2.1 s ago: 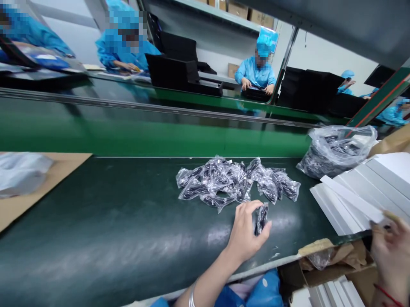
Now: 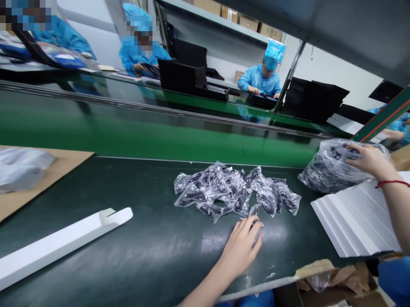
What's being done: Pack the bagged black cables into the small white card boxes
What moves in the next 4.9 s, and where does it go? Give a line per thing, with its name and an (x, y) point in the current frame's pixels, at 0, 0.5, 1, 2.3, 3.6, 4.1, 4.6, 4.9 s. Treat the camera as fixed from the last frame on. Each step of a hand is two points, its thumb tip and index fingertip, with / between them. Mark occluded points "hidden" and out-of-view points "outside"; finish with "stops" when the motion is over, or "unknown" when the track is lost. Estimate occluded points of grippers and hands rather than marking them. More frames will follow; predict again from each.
long white card box: (58, 246) (58, 246) (2, 274) (229, 266) (239, 262) (231, 256) (240, 265) (254, 277)
bagged black cable: (254, 220) (238, 241) (238, 241) hidden hidden hidden hidden hidden
handful of bagged black cables: (351, 154) (271, 186) (263, 196) hidden hidden hidden hidden hidden
left hand: (257, 234)/(263, 230) (218, 226)/(223, 219) (96, 225)/(80, 224) (257, 265)/(252, 244) (269, 266)/(259, 235) (262, 254)/(249, 230) (266, 263)/(256, 238) (274, 274)/(267, 245)
right hand: (341, 151)/(348, 149) (278, 194)/(278, 183) (272, 222)/(272, 203) unknown

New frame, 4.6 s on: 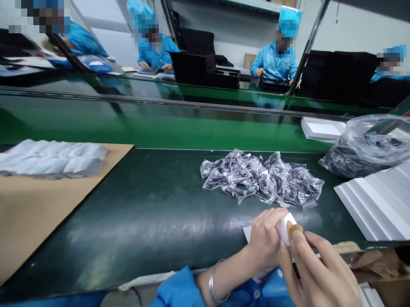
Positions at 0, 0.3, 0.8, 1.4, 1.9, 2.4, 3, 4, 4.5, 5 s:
long white card box: (278, 230) (293, 240) (395, 209) (386, 207) (386, 207) hidden hidden hidden hidden hidden
long white card box: hidden hidden hidden hidden hidden hidden hidden hidden (205, 212) (275, 222)
bagged black cable: hidden hidden hidden (309, 195) (306, 201) (320, 227) (320, 227) (319, 223) (307, 216) (312, 224)
left hand: (295, 235)/(286, 212) (304, 245)/(297, 219) (257, 217)/(251, 201) (253, 213)/(248, 197) (251, 211)/(246, 196) stops
right hand: (288, 251)/(280, 248) (294, 240)/(292, 219) (403, 235)/(405, 220) (327, 205)/(339, 193) (304, 197)/(309, 188) (325, 214)/(312, 207) (321, 213)/(312, 203) (320, 211)/(313, 203) (317, 206)/(307, 199) unknown

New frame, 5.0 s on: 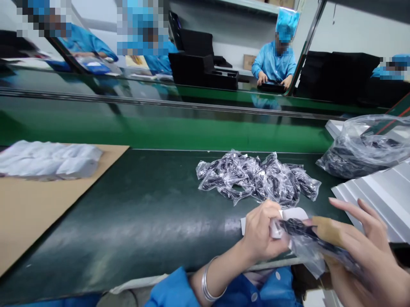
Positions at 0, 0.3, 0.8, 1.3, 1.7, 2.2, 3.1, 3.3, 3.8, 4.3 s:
long white card box: (268, 224) (265, 228) (264, 224) (268, 225) (270, 221) (267, 224) (402, 205) (387, 207) (394, 197) (399, 202)
bagged black cable: (306, 226) (310, 235) (281, 222) (282, 220) hidden hidden hidden hidden hidden hidden
left hand: (292, 232)/(282, 221) (295, 244)/(286, 218) (294, 232)/(280, 207) (294, 231)/(281, 207) (295, 231)/(276, 212) (286, 230)/(274, 209) (287, 225)/(285, 208) (286, 225)/(286, 209) (284, 225)/(286, 211) (282, 225)/(286, 212)

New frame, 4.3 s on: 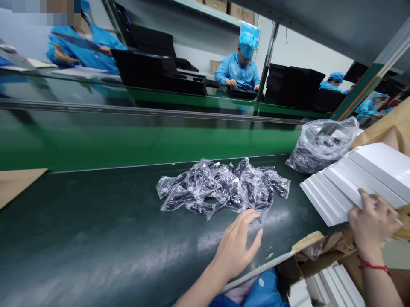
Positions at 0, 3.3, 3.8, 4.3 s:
long white card box: hidden (226, 231) (241, 233) (238, 229)
bagged black cable: hidden (294, 217) (290, 221) (284, 228)
left hand: (257, 231)/(259, 217) (230, 228)/(224, 224) (268, 252)/(261, 227) (269, 242)/(252, 214)
right hand: (354, 203)/(360, 192) (298, 219)/(294, 200) unknown

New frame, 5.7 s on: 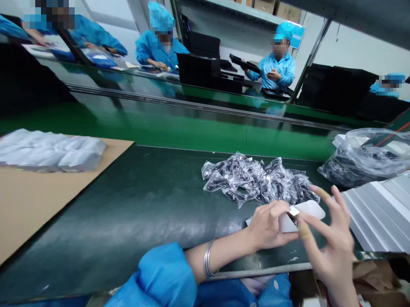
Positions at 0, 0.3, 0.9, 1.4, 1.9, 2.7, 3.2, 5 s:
long white card box: (283, 221) (283, 206) (278, 205) (275, 209) (280, 209) (341, 228) outside outside
long white card box: hidden hidden hidden hidden hidden hidden (124, 198) (246, 219)
left hand: (302, 230)/(291, 208) (297, 219)/(289, 205) (299, 222)/(284, 194) (294, 223)/(290, 201) (266, 199)/(258, 179) (302, 246)/(314, 225) (300, 257)/(311, 251) (257, 218)/(252, 210)
right hand: (302, 221)/(295, 219) (321, 209)/(311, 200) (292, 220)/(289, 208) (287, 227)/(281, 215) (277, 230)/(286, 207) (327, 235)/(338, 220) outside (300, 194)/(305, 187)

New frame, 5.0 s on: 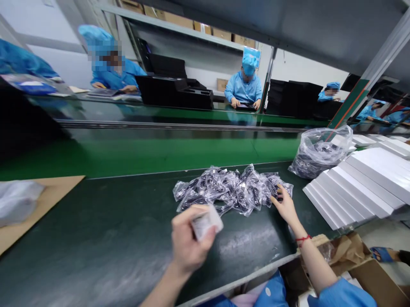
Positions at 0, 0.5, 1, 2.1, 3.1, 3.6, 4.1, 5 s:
long white card box: (204, 225) (242, 215) (241, 214) (234, 221) (248, 225) (246, 224) (244, 219) (248, 221)
bagged black cable: (275, 189) (286, 211) (258, 215) (265, 212) (266, 227) hidden hidden hidden
left hand: (222, 223)/(219, 218) (256, 219)/(249, 215) (264, 228)/(260, 202) (268, 229)/(258, 201) (276, 236)/(267, 210) (277, 234)/(268, 212) (273, 227)/(256, 210) (263, 230)/(259, 213)
right hand: (274, 193)/(278, 186) (305, 214)/(289, 200) (269, 232)/(255, 227) (259, 212)/(264, 215) (272, 235)/(266, 226) (270, 233)/(265, 226) (265, 226)/(259, 218) (262, 235)/(253, 230)

